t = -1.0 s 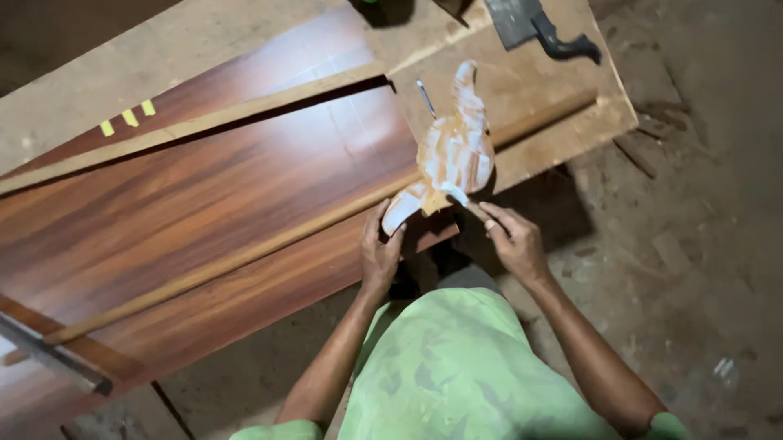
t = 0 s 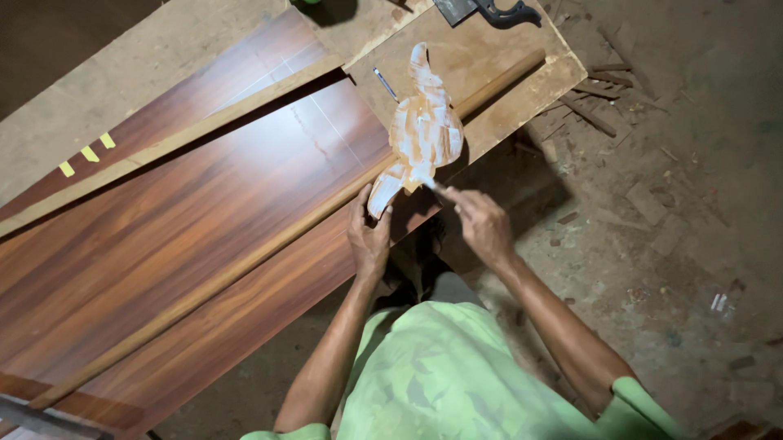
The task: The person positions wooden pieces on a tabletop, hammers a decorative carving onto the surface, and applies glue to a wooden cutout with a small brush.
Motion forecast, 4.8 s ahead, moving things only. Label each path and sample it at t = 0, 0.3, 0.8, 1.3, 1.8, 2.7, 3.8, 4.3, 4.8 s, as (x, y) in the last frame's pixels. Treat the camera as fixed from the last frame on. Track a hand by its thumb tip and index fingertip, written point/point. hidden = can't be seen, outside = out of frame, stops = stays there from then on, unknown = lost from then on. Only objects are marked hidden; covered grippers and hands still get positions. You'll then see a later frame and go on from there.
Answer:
carved wooden cutout coated with white glue: (423, 134) (423, 133) (421, 135) (422, 133) (424, 134) (416, 153) (419, 149) (418, 166) (418, 156)
small glue brush with wooden handle: (444, 192) (450, 183) (432, 177) (393, 197) (393, 221) (472, 120) outside outside hidden
left hand: (388, 208)/(368, 185) (387, 207)/(368, 185) (385, 207)/(365, 184) (386, 210)/(337, 185) (376, 213)/(333, 185) (369, 234)/(323, 210) (377, 224)/(338, 207) (377, 239)/(350, 231) (378, 241)/(357, 233)
right hand: (460, 209)/(451, 191) (469, 203)/(460, 187) (446, 193)/(435, 173) (420, 217)/(410, 199) (425, 233)/(413, 217) (492, 136)/(476, 125) outside outside (438, 52)/(402, 46)

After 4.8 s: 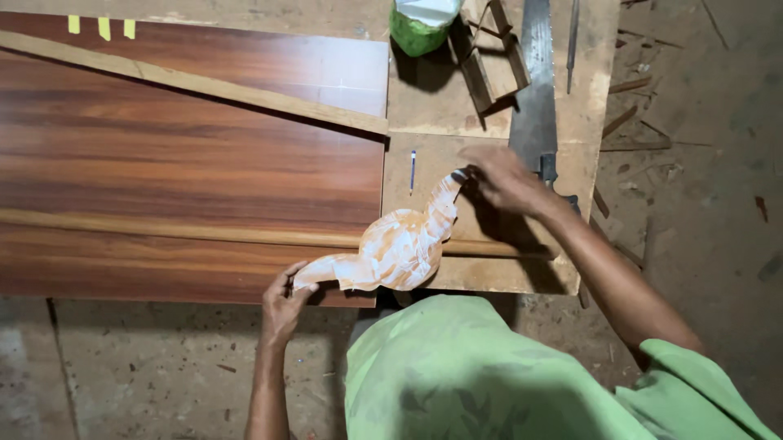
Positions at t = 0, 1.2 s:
carved wooden cutout coated with white glue: (399, 249) outside
left hand: (314, 285)/(304, 263) outside
right hand: (486, 182)/(459, 155) outside

